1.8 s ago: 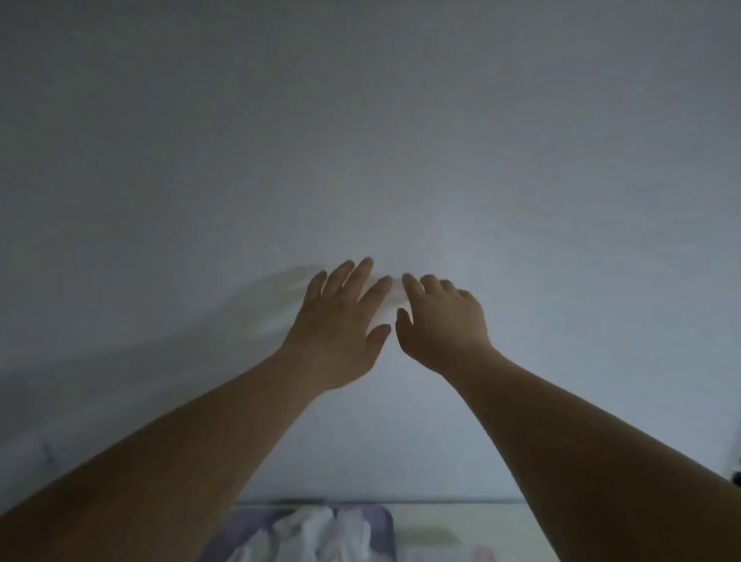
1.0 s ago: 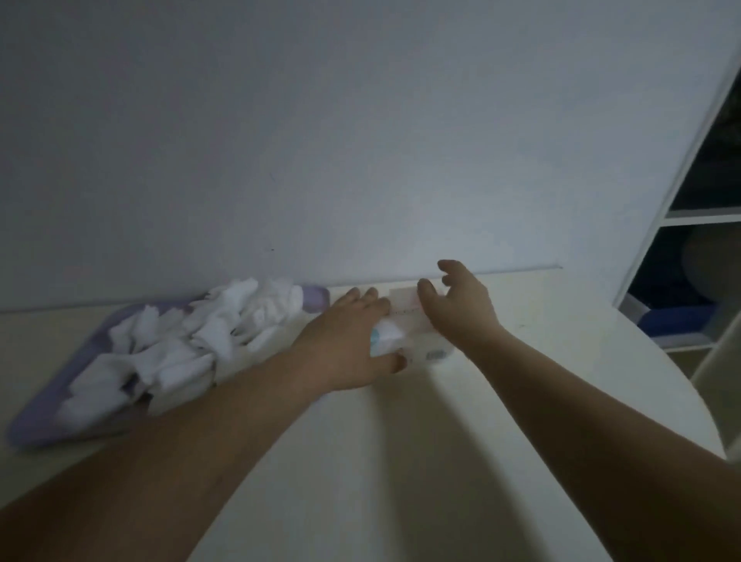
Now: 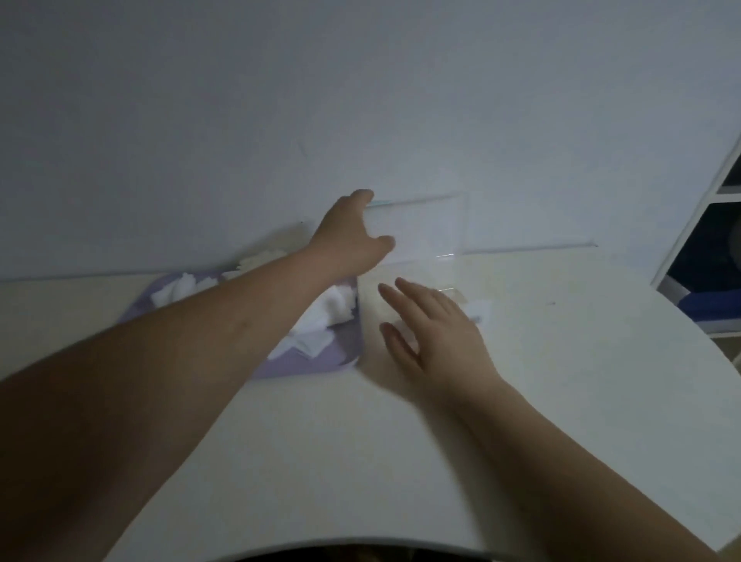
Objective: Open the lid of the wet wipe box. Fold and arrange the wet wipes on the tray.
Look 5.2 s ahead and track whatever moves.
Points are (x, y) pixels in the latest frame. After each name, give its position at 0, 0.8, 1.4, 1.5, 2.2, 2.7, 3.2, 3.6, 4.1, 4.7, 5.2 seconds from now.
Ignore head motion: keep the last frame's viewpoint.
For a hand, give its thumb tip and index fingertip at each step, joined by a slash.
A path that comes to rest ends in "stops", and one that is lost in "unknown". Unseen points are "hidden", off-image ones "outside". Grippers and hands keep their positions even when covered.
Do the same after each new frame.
translucent wet wipe box lid: (413, 229) (401, 262) stops
stack of white wet wipes: hidden (295, 322) (294, 293) (295, 295) (325, 315) (322, 314) (340, 301) (346, 298) (340, 298) (330, 295) (316, 309)
left hand: (392, 238)/(371, 197) (276, 319)/(281, 321) (287, 309)/(276, 301) (292, 307)/(286, 297) (306, 318)/(296, 319) (298, 317)/(298, 306) (309, 317)/(296, 308) (305, 320)/(297, 311) (284, 290)/(273, 286) (310, 320)/(309, 309) (315, 322)/(300, 296)
right hand: (394, 324)/(392, 290) (321, 319)/(315, 322) (318, 322)/(317, 285) (310, 316)/(311, 273) (343, 327)/(325, 288) (332, 320)/(317, 297) (354, 301)/(347, 269) (360, 301)/(357, 266) (349, 304)/(345, 279) (345, 313)/(336, 288) (321, 321)/(315, 290)

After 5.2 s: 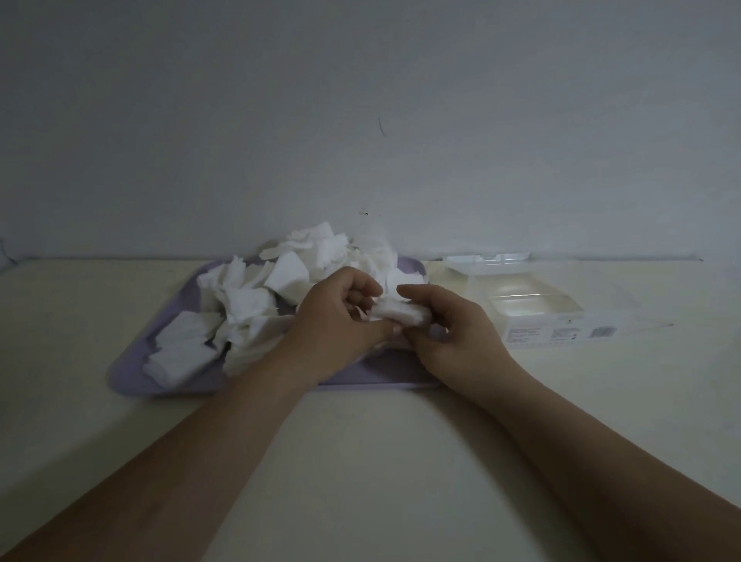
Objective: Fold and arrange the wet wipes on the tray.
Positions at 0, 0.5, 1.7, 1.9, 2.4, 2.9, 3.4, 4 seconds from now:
stack of white wet wipes: (401, 313) (401, 316) (418, 311) (408, 319) (403, 322) (402, 314) (430, 290) (433, 292)
left hand: (399, 329)/(383, 296) (399, 333)/(401, 316) (387, 325)/(388, 295) (395, 323)/(392, 311) (399, 327)/(392, 316) (395, 331)/(391, 319) (363, 325)/(374, 305) (374, 341)/(379, 309)
right hand: (407, 328)/(400, 290) (418, 345)/(395, 287) (416, 312)/(425, 280) (420, 322)/(424, 284) (415, 327)/(409, 289) (408, 333)/(397, 285) (441, 309)/(434, 271) (439, 308)/(435, 271)

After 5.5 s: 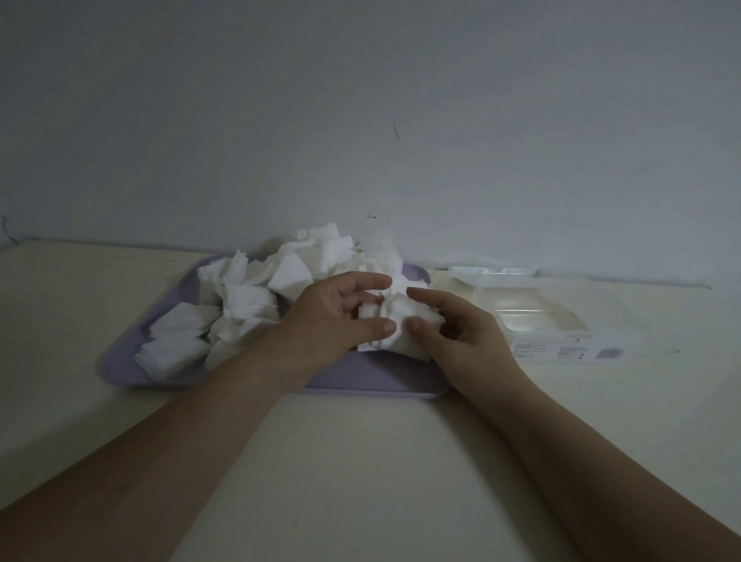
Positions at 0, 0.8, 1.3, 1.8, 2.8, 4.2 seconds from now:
left hand: (389, 331)/(390, 288) (381, 325)/(382, 293) (388, 326)/(397, 304) (389, 335)/(394, 296) (353, 303)/(360, 278) (389, 346)/(389, 326)
right hand: (409, 320)/(411, 292) (397, 332)/(406, 294) (395, 342)/(405, 315) (416, 333)/(416, 300) (418, 328)/(412, 299) (421, 351)/(404, 296)

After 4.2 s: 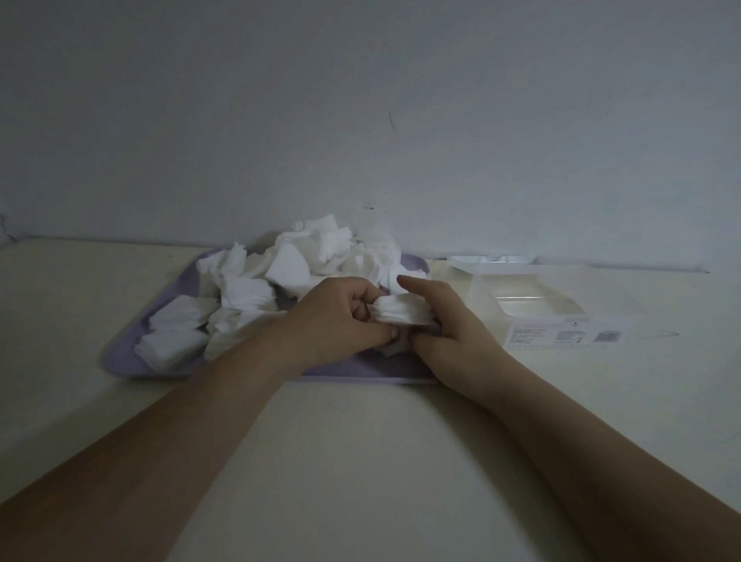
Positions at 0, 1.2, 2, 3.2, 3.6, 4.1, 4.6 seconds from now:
stack of white wet wipes: (401, 312) (409, 307) (413, 309) (387, 318) (396, 323) (408, 308) (409, 309)
left hand: (388, 333)/(387, 314) (341, 324)/(334, 309) (376, 325)/(382, 298) (358, 331)/(370, 292) (339, 291)/(346, 264) (358, 311)/(349, 285) (361, 318)/(352, 298)
right hand: (420, 338)/(402, 284) (412, 313)/(412, 277) (406, 316)/(419, 285) (400, 309)/(387, 283) (395, 330)/(389, 290) (413, 318)/(414, 277) (410, 320)/(417, 277)

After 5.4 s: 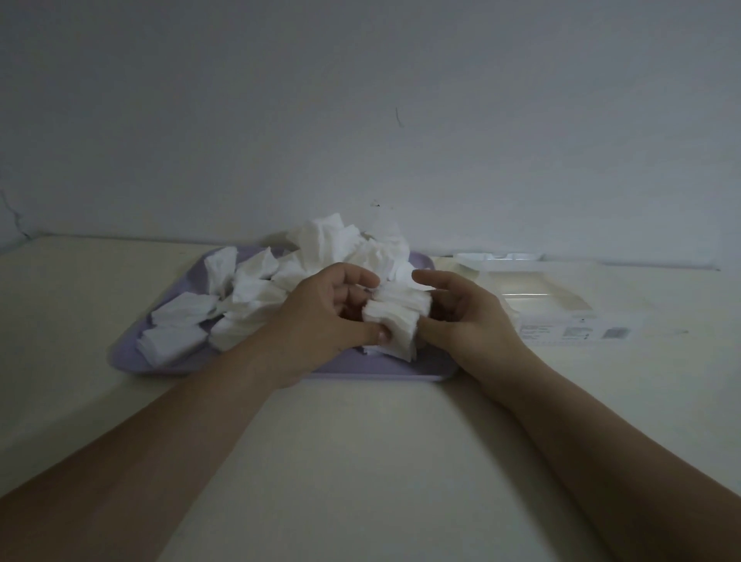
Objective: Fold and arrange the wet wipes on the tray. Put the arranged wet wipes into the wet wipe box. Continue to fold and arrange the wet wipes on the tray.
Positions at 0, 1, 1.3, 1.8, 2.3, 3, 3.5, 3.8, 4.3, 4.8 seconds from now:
stack of white wet wipes: (398, 315) (427, 261) (510, 240) (526, 276) (521, 298) (523, 286) stops
stack of white wet wipes: hidden hidden hidden hidden (435, 274) (384, 303) (456, 275) (433, 281) (437, 285) (417, 285)
left hand: (382, 341)/(377, 291) (430, 285)/(417, 260) (491, 243)/(492, 244) (518, 283)/(506, 273) (450, 275)/(451, 270) (384, 324)/(382, 295) (408, 304)/(415, 301) (383, 315)/(390, 307) (378, 317)/(358, 319) (385, 286)/(390, 286)
right hand: (417, 331)/(418, 283) (440, 289)/(447, 224) (524, 240)/(528, 223) (509, 288)/(545, 260) (538, 284)/(542, 265) (392, 320)/(397, 290) (462, 279)/(464, 293) (442, 288)/(452, 308) (430, 300)/(439, 294) (428, 287)/(416, 290)

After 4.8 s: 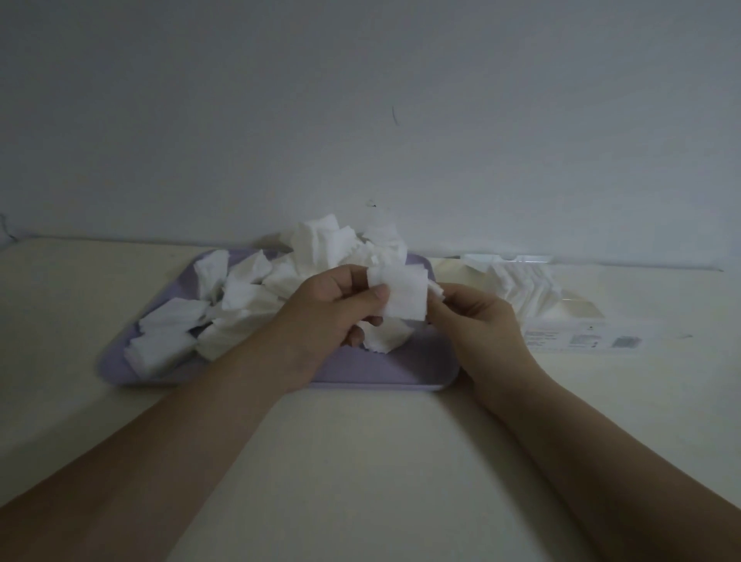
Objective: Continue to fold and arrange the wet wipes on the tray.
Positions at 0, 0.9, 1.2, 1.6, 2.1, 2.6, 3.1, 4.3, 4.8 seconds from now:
stack of white wet wipes: (415, 291) (439, 288) (435, 291) (433, 292) (408, 301) (400, 303) (432, 290) (396, 308) (386, 313)
left hand: (382, 293)/(387, 293) (382, 324)/(364, 318) (376, 333)/(372, 307) (371, 319)/(366, 312) (389, 306)/(382, 301) (393, 306)/(383, 305) (384, 344)/(369, 321) (388, 321)/(380, 306) (382, 329)/(380, 318)
right hand: (426, 293)/(413, 297) (447, 291)/(441, 293) (441, 297)/(438, 302) (439, 298)/(435, 304) (415, 301)/(406, 299) (414, 297)/(396, 307) (440, 296)/(434, 300) (400, 322)/(394, 317) (399, 325)/(387, 281)

